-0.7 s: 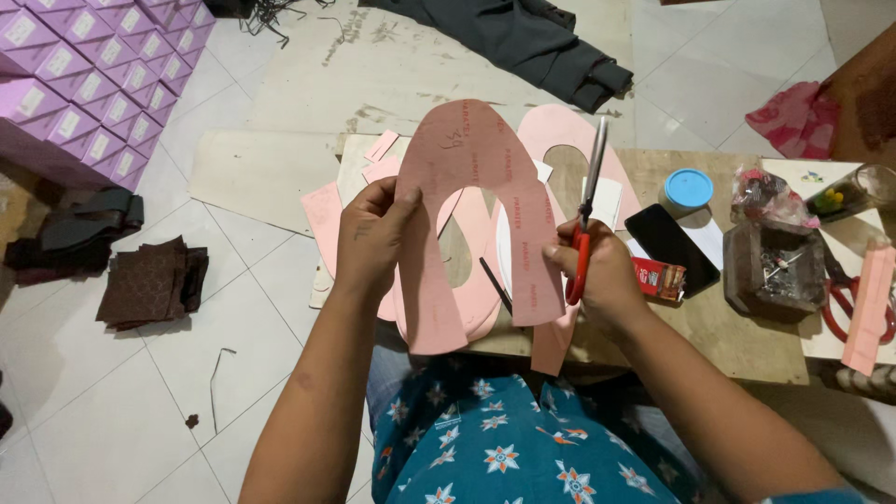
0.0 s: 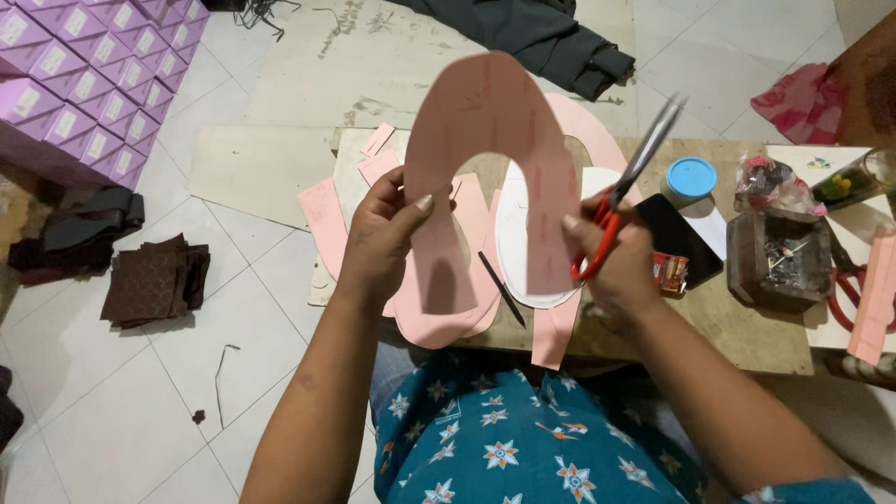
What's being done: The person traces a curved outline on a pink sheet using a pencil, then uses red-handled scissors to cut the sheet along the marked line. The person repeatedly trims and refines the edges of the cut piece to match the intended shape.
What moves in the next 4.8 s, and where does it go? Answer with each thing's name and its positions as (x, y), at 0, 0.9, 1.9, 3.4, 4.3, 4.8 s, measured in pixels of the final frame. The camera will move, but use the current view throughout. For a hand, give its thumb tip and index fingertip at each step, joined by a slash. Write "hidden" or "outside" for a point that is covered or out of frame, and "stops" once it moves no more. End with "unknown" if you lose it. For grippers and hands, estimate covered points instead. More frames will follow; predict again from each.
pink U-shaped sheet with red lettering: (487, 123) (523, 36) (470, 207) (464, 198) (430, 196) (436, 230)
red-handled scissors: (616, 203) (643, 139) (584, 199) (552, 198) (478, 300) (549, 264)
left hand: (425, 200)/(428, 172) (429, 152)/(433, 124) (456, 204)/(440, 147) (435, 203)/(441, 189) (429, 201)/(417, 195) (426, 231)/(418, 229)
right hand: (572, 224)/(585, 213) (596, 153)/(610, 144) (594, 228)/(594, 188) (509, 282)/(552, 194) (486, 315)/(502, 267) (550, 291)/(540, 280)

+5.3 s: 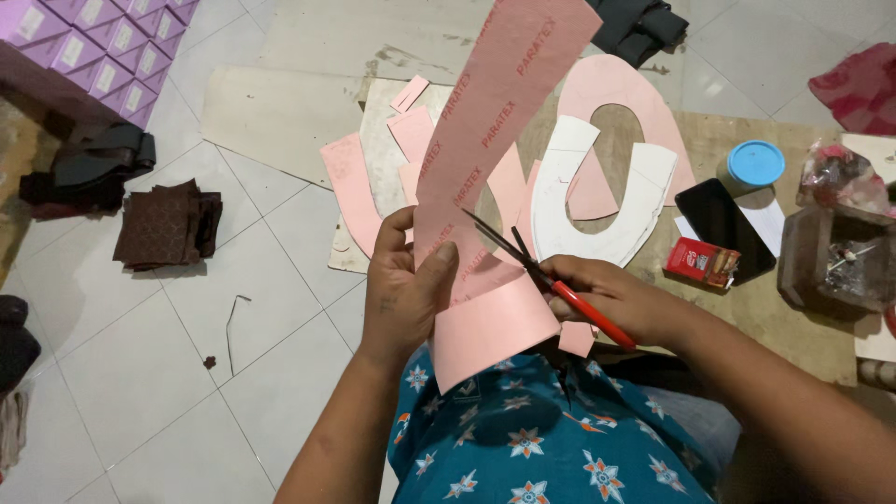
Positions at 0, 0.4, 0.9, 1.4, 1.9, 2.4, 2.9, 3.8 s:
pink U-shaped sheet with red lettering: (462, 238) (454, 237) (464, 239) (477, 240) stops
left hand: (445, 248)/(436, 213) (445, 250)/(439, 221) (455, 248)/(451, 218) (468, 257)/(459, 227) (467, 251)/(463, 219) stops
right hand: (549, 309)/(529, 287) (550, 307)/(520, 285) (543, 312)/(515, 286) (553, 323)/(529, 298) (565, 313)/(538, 297) (567, 309)/(545, 298) (568, 318)/(545, 295) (561, 315)/(538, 299)

